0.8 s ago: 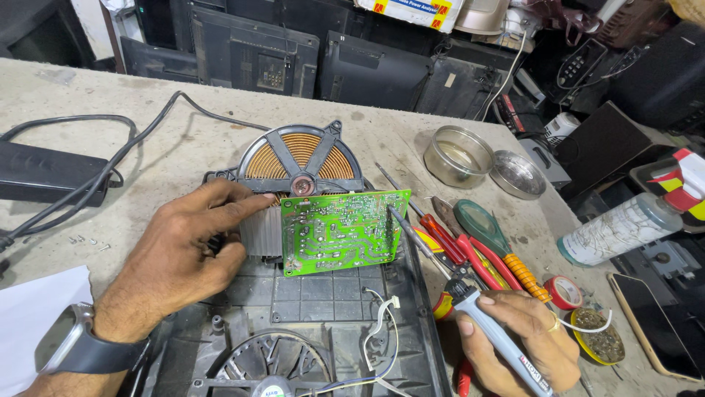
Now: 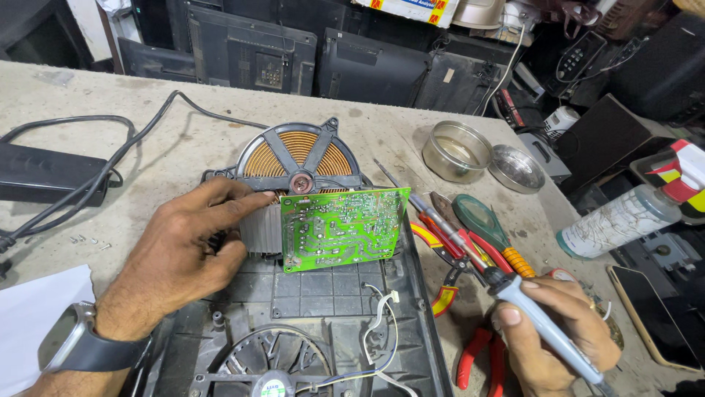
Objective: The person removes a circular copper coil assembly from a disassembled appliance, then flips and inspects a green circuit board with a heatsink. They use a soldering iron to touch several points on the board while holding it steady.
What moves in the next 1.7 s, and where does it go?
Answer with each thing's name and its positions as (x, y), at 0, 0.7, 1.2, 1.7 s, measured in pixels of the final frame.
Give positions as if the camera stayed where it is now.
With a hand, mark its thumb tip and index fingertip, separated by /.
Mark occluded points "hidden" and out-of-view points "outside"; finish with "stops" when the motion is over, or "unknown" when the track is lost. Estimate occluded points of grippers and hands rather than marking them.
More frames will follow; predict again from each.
grey soldering iron: (513, 296) (511, 300) (513, 268) (505, 264)
right hand: (504, 300)/(528, 286) (507, 305)/(530, 291) (522, 281)/(518, 264) (513, 275)/(509, 257)

